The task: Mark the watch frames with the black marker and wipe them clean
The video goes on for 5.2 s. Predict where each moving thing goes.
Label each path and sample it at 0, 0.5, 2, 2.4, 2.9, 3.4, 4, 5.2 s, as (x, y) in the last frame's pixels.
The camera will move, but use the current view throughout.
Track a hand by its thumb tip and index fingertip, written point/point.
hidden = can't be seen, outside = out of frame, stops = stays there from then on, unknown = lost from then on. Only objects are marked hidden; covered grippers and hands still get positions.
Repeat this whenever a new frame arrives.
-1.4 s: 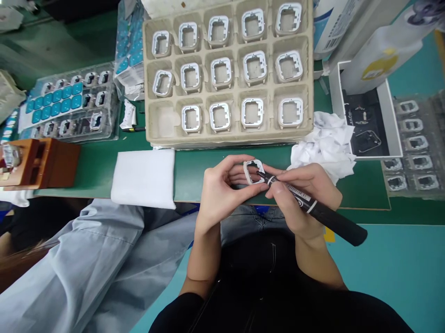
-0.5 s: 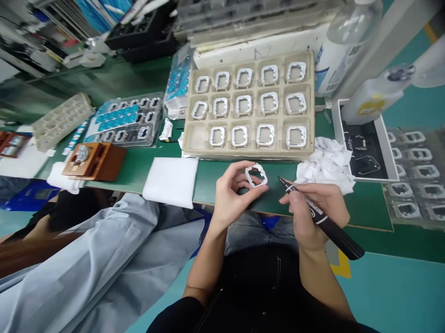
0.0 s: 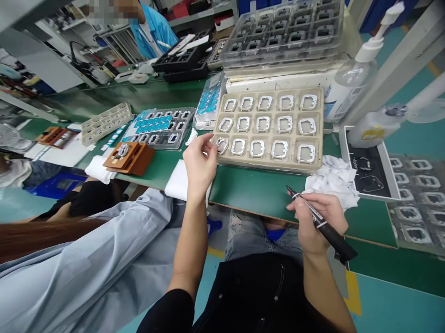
black marker: (321, 223) (318, 222) (314, 226) (310, 224) (313, 219) (309, 218) (307, 216) (301, 217)
silver watch frame: (238, 146) (238, 146) (238, 146) (239, 144) (266, 184) (270, 191) stops
left hand: (214, 146)/(214, 137) (220, 150)/(221, 138) (239, 148)/(236, 141) (248, 150)/(238, 143) (280, 195)/(268, 176) (279, 202)/(274, 184) (278, 197)/(274, 185) (275, 195)/(276, 185)
right hand: (294, 197)/(299, 197) (293, 197)/(299, 197) (288, 200)/(294, 199) (286, 199)/(292, 199) (285, 200)/(295, 193) (282, 202)/(291, 203) (279, 197)/(285, 202) (278, 194)/(281, 198)

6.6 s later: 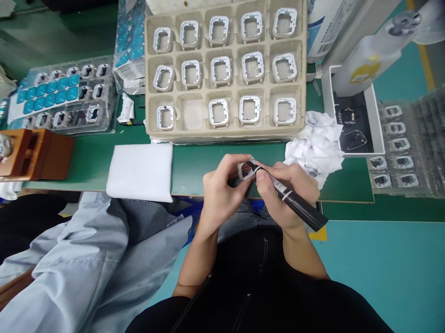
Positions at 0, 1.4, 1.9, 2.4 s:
left hand: (255, 173)/(251, 160) (258, 175)/(250, 159) (258, 175)/(251, 160) (270, 181)/(247, 158)

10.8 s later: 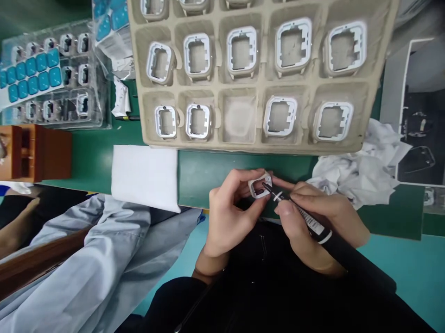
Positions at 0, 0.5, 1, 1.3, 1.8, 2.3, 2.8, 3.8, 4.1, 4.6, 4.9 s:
black marker: (327, 239) (328, 237) (327, 236) (316, 245) (324, 228) (319, 234) (314, 237) (318, 236) stops
left hand: (277, 195)/(263, 176) (273, 193)/(264, 175) (270, 193)/(267, 175) (266, 190)/(267, 175) (265, 191)/(262, 176) (264, 190)/(263, 176) (267, 190)/(261, 176) (281, 196)/(260, 176) (280, 194)/(259, 175) (275, 192)/(265, 177) (274, 192)/(263, 175)
right hand: (271, 203)/(274, 210) (271, 198)/(275, 202) (272, 194)/(281, 196) (266, 196)/(269, 201) (272, 193)/(281, 203) (268, 192)/(275, 203) (268, 196)/(273, 204) (270, 196)/(278, 204) (271, 196)/(279, 204) stops

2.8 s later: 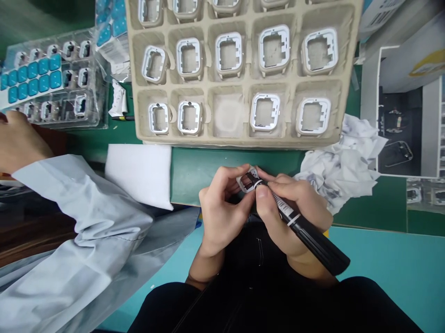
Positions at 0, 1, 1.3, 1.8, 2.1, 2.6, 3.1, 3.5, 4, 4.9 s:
black marker: (299, 224) (303, 223) (303, 223) (304, 224) (305, 224) (306, 226) (319, 233) (313, 231) (315, 230) (316, 228)
left hand: (258, 186)/(251, 171) (271, 190)/(250, 171) (270, 188)/(250, 171) (265, 187)/(255, 171) (264, 187)/(253, 170) (269, 192)/(253, 171) (279, 201)/(253, 167) (277, 196)/(254, 168) (281, 199)/(255, 167) (275, 192)/(255, 164)
right hand: (257, 188)/(260, 194) (259, 188)/(265, 194) (259, 187)/(266, 194) (261, 188)/(268, 195) (262, 188)/(269, 195) (260, 190)/(268, 195) (267, 198)/(269, 208) (267, 196)/(271, 207) (268, 197)/(277, 199) (270, 195)/(282, 197)

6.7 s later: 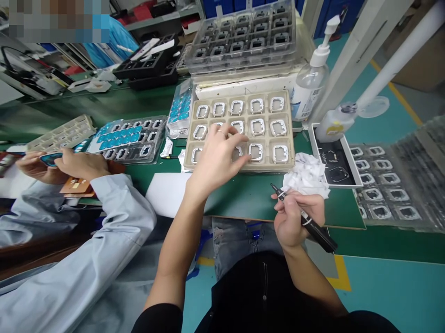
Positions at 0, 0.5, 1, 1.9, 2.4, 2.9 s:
black marker: (304, 218) (307, 218) (299, 215) (282, 213) (282, 213) (276, 218)
silver watch frame: (256, 152) (260, 152) (231, 189) (249, 197) stops
left hand: (246, 154)/(248, 142) (252, 152)/(261, 145) (242, 197)/(231, 180) (256, 203)/(250, 188) stops
right hand: (286, 197)/(292, 200) (287, 196)/(294, 201) (274, 191)/(282, 195) (254, 200)/(257, 201) (254, 198)/(256, 200) (253, 198)/(250, 201)

